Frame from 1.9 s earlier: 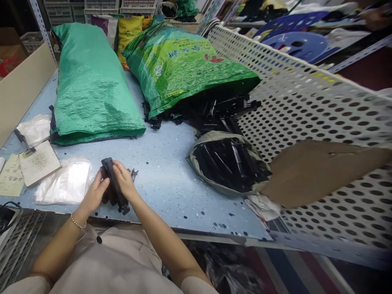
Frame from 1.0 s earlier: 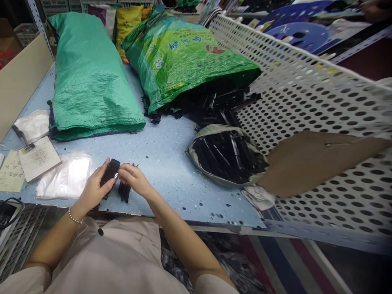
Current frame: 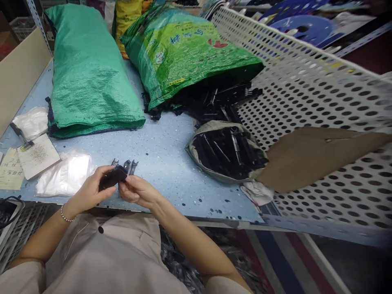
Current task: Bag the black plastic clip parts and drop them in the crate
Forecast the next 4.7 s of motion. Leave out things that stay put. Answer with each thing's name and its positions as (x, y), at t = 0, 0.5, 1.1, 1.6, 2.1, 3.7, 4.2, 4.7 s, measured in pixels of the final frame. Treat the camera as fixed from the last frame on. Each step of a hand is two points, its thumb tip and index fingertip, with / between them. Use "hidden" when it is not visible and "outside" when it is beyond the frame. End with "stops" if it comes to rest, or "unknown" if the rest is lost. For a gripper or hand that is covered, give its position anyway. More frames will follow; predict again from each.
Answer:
left hand: (113, 188)/(113, 167) (113, 185)/(110, 169) (112, 177)/(109, 166) (111, 174)/(107, 166) (110, 177)/(105, 163) (104, 162)/(105, 161) (112, 176)/(113, 166) (113, 176)/(113, 167)
right hand: (124, 174)/(123, 189) (121, 173)/(124, 182) (116, 174)/(119, 175) (113, 173)/(117, 174) (116, 163)/(119, 173) (120, 143)/(117, 142) unknown

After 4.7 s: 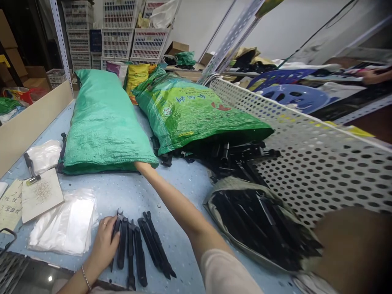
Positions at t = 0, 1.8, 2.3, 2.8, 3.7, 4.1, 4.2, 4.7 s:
black plastic clip part: hidden hidden (109, 245) (109, 254) stops
black plastic clip part: hidden hidden hidden (116, 197) (100, 230) (105, 233) (108, 235) (110, 237)
right hand: (130, 158)/(131, 155) (106, 256)/(107, 268) (133, 168)/(135, 165) (131, 208)/(126, 201) (105, 268)/(111, 255) (116, 245)/(117, 244) (121, 233)/(121, 232) (121, 232)/(123, 233)

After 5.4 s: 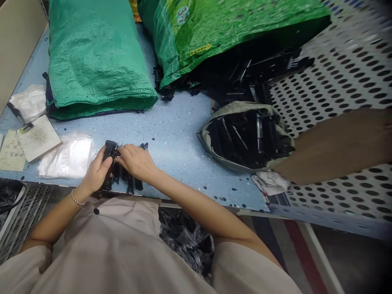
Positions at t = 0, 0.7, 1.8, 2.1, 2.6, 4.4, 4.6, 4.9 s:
black plastic clip part: (109, 166) (109, 166) (109, 166) (109, 166) (109, 166) (109, 166) (109, 166) (100, 172)
black plastic clip part: (110, 163) (112, 162) (85, 167) (84, 167) (88, 171) hidden hidden hidden
left hand: (111, 157)/(110, 145) (108, 151)/(108, 144) (70, 161)/(69, 159) (72, 161)/(65, 161) (62, 163)/(66, 155) (78, 159)/(75, 159) (79, 160)/(75, 159) (73, 163)/(78, 158)
right hand: (115, 157)/(118, 156) (121, 172)/(122, 157) (95, 170)/(90, 176) (92, 171)/(87, 175) (91, 171)/(90, 174) (175, 214)/(178, 223) (141, 174)/(130, 171) (108, 159)/(105, 160)

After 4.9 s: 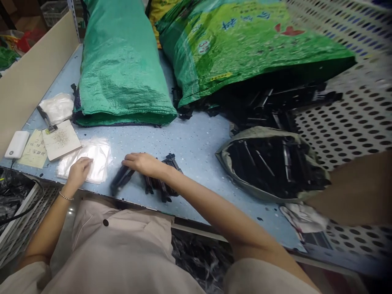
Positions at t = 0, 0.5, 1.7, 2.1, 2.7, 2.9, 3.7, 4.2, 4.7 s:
black plastic clip part: (148, 173) (148, 173) (148, 173) (148, 173) (127, 165) (112, 177) (101, 176) (119, 169) (123, 176)
black plastic clip part: (122, 177) (106, 180) hidden hidden hidden hidden hidden hidden hidden
small clear plastic bag: hidden hidden hidden (88, 159) (88, 161) (88, 162) (89, 161) (108, 167) (112, 170)
left hand: (89, 165)/(94, 162) (90, 171)/(95, 159) (108, 169)/(106, 162) (98, 163)/(95, 166) (97, 166)/(92, 165) (94, 165)/(90, 163) (83, 162)/(89, 155) (105, 173)/(108, 170) (104, 169)/(106, 167)
right hand: (126, 167)/(122, 167) (110, 186)/(113, 188) unknown

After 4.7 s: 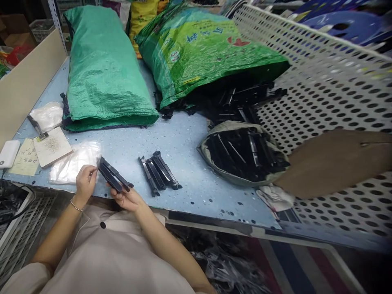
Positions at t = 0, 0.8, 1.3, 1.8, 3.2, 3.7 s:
black plastic clip part: (114, 176) (241, 250) hidden hidden hidden hidden
black plastic clip part: (151, 176) (151, 176) (151, 176) (128, 170) hidden hidden
black plastic clip part: (166, 170) (166, 170) (166, 170) (166, 170) (166, 170) (152, 158)
small clear plastic bag: (103, 171) (239, 249) hidden hidden hidden hidden
left hand: (95, 170)/(97, 169) (100, 176)/(99, 172) (89, 167)/(86, 171) (84, 166)/(86, 165) (91, 168)/(89, 163) (88, 166)/(84, 167)
right hand: (116, 185)/(111, 186) (245, 252)/(259, 265) (218, 229)/(216, 239) (129, 179)/(128, 178) (225, 255)/(248, 278) (146, 160)/(148, 159)

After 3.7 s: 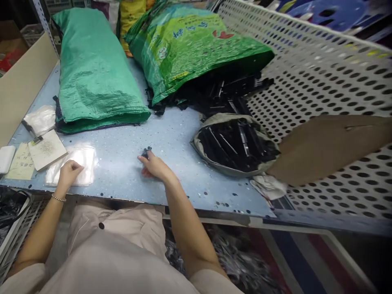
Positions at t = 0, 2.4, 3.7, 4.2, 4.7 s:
plain green woven sack: (96, 72) (96, 72) (102, 60) (101, 68) (100, 76)
left hand: (83, 167)/(80, 168) (111, 187)/(117, 179) (76, 96)/(78, 106) (73, 105)/(68, 99) (97, 154)/(84, 144)
right hand: (139, 158)/(141, 157) (213, 246)/(212, 249) (142, 78)/(138, 85) (147, 107)/(153, 96) (126, 157)/(121, 153)

